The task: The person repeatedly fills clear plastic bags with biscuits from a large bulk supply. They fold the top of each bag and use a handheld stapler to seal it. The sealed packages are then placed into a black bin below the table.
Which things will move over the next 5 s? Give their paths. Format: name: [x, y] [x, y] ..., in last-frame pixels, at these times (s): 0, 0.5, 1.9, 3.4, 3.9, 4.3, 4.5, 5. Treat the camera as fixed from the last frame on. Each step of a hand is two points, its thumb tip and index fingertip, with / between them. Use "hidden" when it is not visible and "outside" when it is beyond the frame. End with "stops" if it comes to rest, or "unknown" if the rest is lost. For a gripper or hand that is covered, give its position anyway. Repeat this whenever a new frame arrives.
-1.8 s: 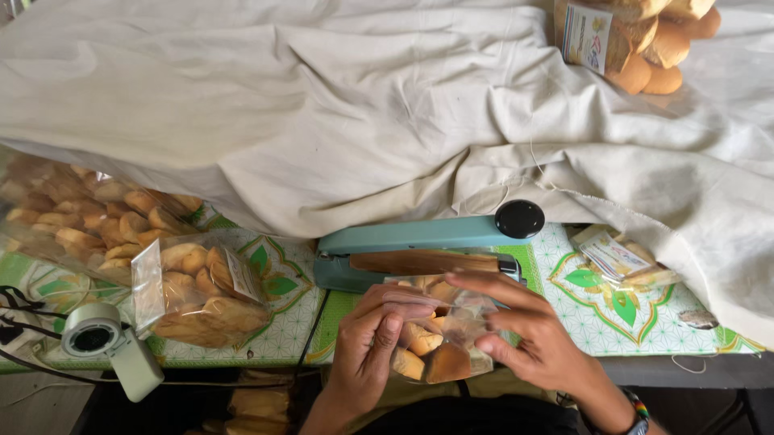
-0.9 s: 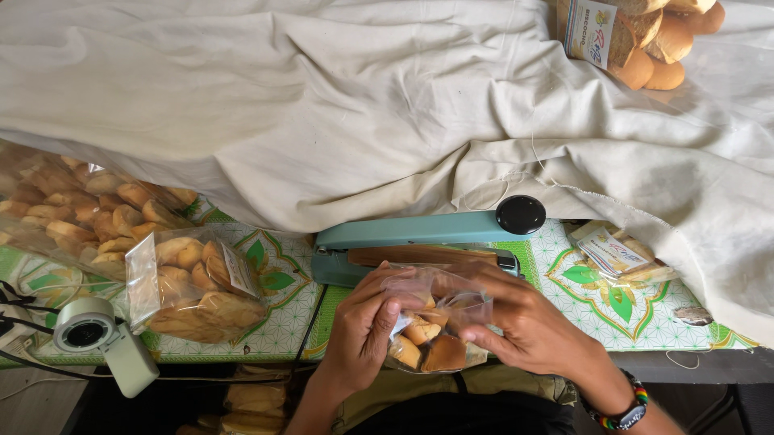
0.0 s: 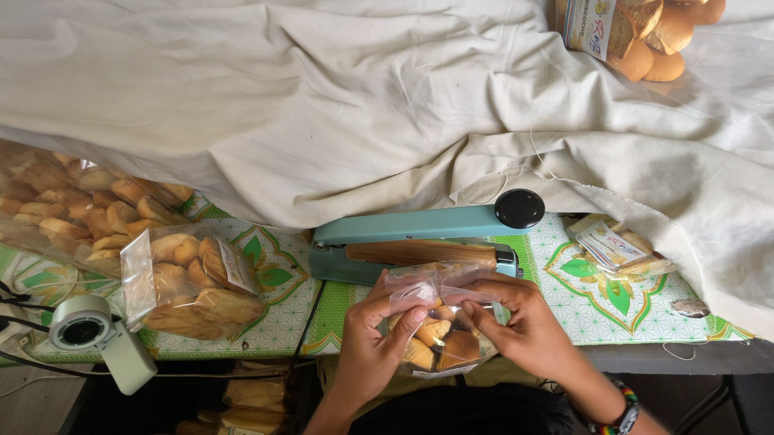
clear bag of biscuits: [441, 326] [440, 324] [464, 375] [441, 321] [429, 318] [426, 311] [426, 309] [425, 315]
teal heat sealer: [416, 243] [416, 243] [416, 243] [418, 247] [412, 258] stops
left hand: [427, 311]/[431, 302] [423, 306]/[381, 300] [395, 338]/[408, 296] [390, 302]/[437, 298] [379, 338]/[393, 300] [387, 350]/[378, 298] [383, 362]/[385, 298] [377, 300]/[408, 292]
right hand: [464, 308]/[447, 295] [462, 310]/[498, 290] [480, 323]/[465, 314] [467, 204]/[480, 211] [428, 231]/[425, 233] [425, 226]/[420, 228] [425, 225]/[422, 226] [422, 225]/[426, 219]

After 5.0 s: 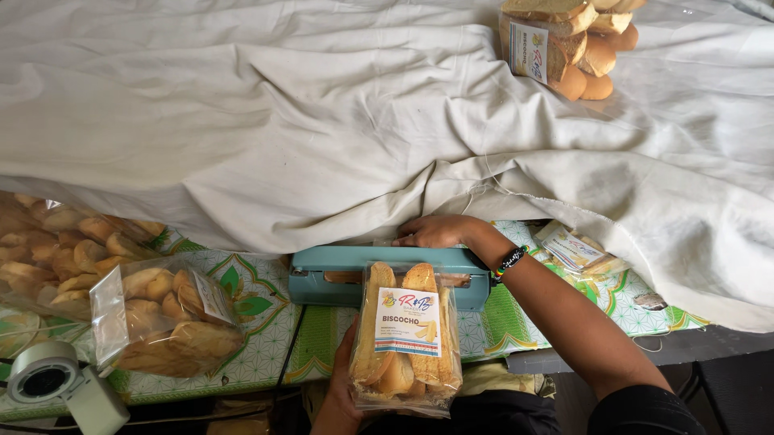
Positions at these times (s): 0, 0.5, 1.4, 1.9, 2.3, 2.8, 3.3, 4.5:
clear bag of biscuits: [406, 335] [406, 336] [404, 336] [404, 337] [418, 370] [411, 339] [407, 351] [398, 359]
left hand: [358, 323]/[388, 313] [360, 320]/[388, 310] [360, 320]/[387, 310] [360, 321]/[391, 311] [364, 363]/[403, 346] [385, 361]/[360, 300] [370, 340]/[384, 332] [389, 354]/[356, 330]
right hand: [399, 245]/[402, 238] [405, 247]/[392, 242] [409, 249]/[393, 242] [393, 244]/[400, 231] [409, 267]/[409, 264] [422, 337]/[414, 324] [440, 342]/[427, 322] [395, 342]/[396, 328]

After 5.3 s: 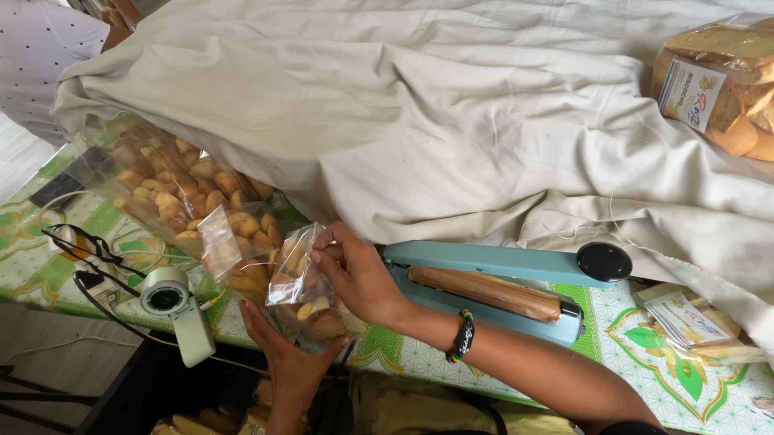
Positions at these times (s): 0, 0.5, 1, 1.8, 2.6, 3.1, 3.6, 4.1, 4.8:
clear bag of biscuits: [310, 294] [325, 262] stops
clear bag of biscuits: hidden hidden [385, 193] [409, 164] [454, 333] [451, 329] [459, 336] [465, 344] [469, 353]
large white cloth: [466, 127] [462, 125] [476, 64] [548, 94] stops
left hand: [348, 342]/[246, 303] [334, 321]/[260, 294] [315, 334]/[254, 317] [366, 327]/[304, 292] [470, 396]/[402, 280] [445, 377]/[420, 266] [461, 407]/[418, 279] [460, 368]/[421, 274] [458, 356]/[437, 353]
right hand: [314, 256]/[317, 255] [356, 219]/[390, 187] [381, 29]/[382, 22] [452, 9]/[492, 13] [464, 317]/[454, 275] [472, 408]/[521, 304] [551, 367]/[521, 276] [486, 304]/[477, 287] [508, 289]/[503, 289]

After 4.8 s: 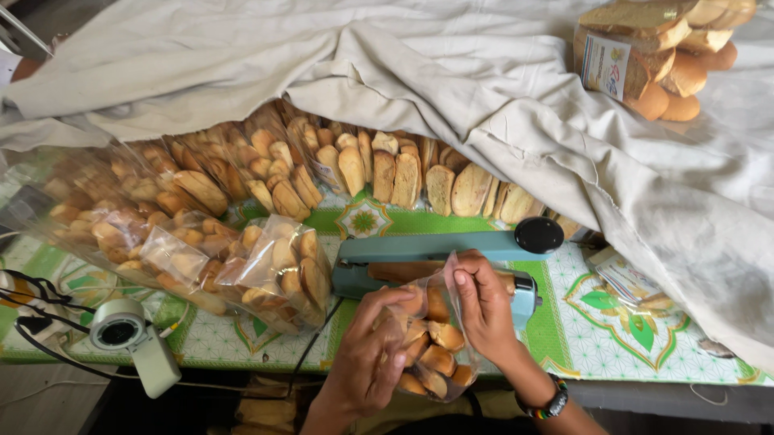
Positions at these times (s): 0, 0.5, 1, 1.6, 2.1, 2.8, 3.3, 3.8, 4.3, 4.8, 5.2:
clear bag of biscuits: [426, 342] [432, 356] [432, 352] [441, 350] [451, 351] [449, 347] [451, 350] [447, 347] [451, 369] [479, 382] [476, 346]
left hand: [406, 349]/[391, 348] [414, 328]/[422, 324] [398, 324]/[422, 327] [411, 319]/[434, 327] [423, 327]/[432, 312] [440, 336]/[441, 326] [439, 333]/[438, 323] [434, 337]/[404, 307] [434, 359]/[409, 339] [422, 355]/[471, 346] [411, 329]/[468, 321]
right hand: [457, 273]/[453, 273] [456, 324]/[443, 316] [462, 340]/[461, 327] [469, 350]/[465, 330] [477, 348]/[455, 315] [467, 333]/[462, 325] [465, 339]/[500, 323] [455, 336]/[487, 304] [467, 379]/[455, 362] [484, 308]/[480, 302] [482, 280]/[480, 275]

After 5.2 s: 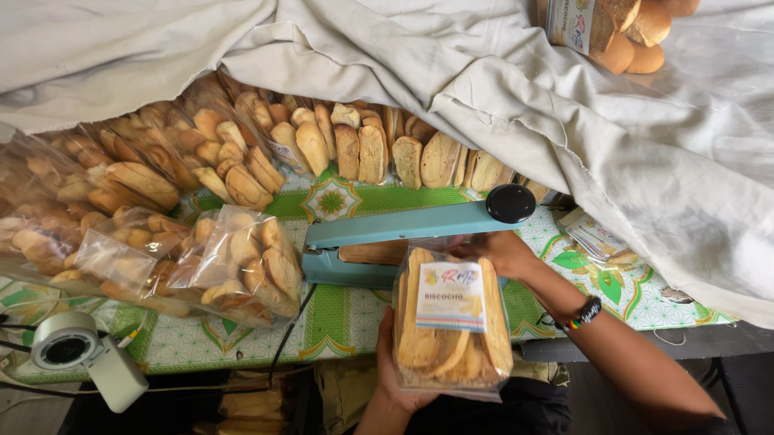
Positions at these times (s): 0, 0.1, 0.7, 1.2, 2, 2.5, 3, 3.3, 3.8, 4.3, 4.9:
clear bag of biscuits: [451, 320] [450, 308] [450, 314] [440, 318] [435, 314] [434, 314] [434, 315] [436, 315] [439, 317] [438, 319] [428, 372]
teal heat sealer: [409, 243] [409, 243] [409, 243] [409, 252] stops
left hand: [385, 311]/[441, 298] [384, 301]/[444, 291] [381, 306]/[438, 290] [372, 306]/[430, 290] [367, 306]/[426, 292] [367, 306]/[425, 292] [366, 306]/[427, 293] [367, 307]/[427, 293] [369, 307]/[427, 293] [369, 309]/[427, 293] [376, 382]/[392, 290]
right hand: [453, 254]/[451, 248] [454, 246]/[449, 237] [462, 211]/[446, 206] [422, 221]/[424, 209] [414, 225]/[416, 229] [409, 224]/[417, 213] [410, 226]/[417, 213] [412, 227]/[418, 212] [412, 228]/[418, 215] [413, 215]/[417, 203] [443, 319]/[433, 309]

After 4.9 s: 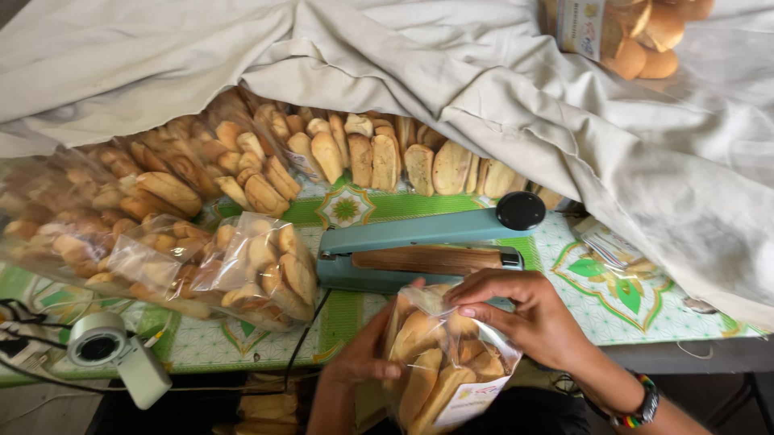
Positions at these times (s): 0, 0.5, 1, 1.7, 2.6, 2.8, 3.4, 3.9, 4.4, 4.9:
clear bag of biscuits: [447, 362] [445, 343] [446, 338] [451, 350] [315, 386] [165, 365] [165, 291] [177, 298] stops
clear bag of biscuits: [496, 178] [496, 178] [496, 178] [496, 178] [496, 178] [496, 178] [496, 178] [496, 178] [538, 139] [679, 176]
large white cloth: [426, 56] [426, 56] [426, 56] [426, 56] [426, 56] [426, 56] [426, 56] [457, 10] stops
left hand: [396, 371]/[413, 283] [415, 323]/[408, 323] [431, 340]/[400, 279] [449, 343]/[399, 269] [274, 399]/[273, 346] [140, 382]/[117, 356] [182, 332]/[124, 337] [303, 293]/[273, 282] [357, 308]/[333, 287] [403, 318]/[393, 297]
right hand: [464, 313]/[454, 302] [470, 331]/[460, 316] [472, 325]/[480, 308] [458, 327]/[461, 324] [434, 318]/[426, 284] [455, 327]/[445, 293] [582, 269]/[572, 238] outside/[587, 1] [567, 114]/[558, 105] outside/[762, 12]

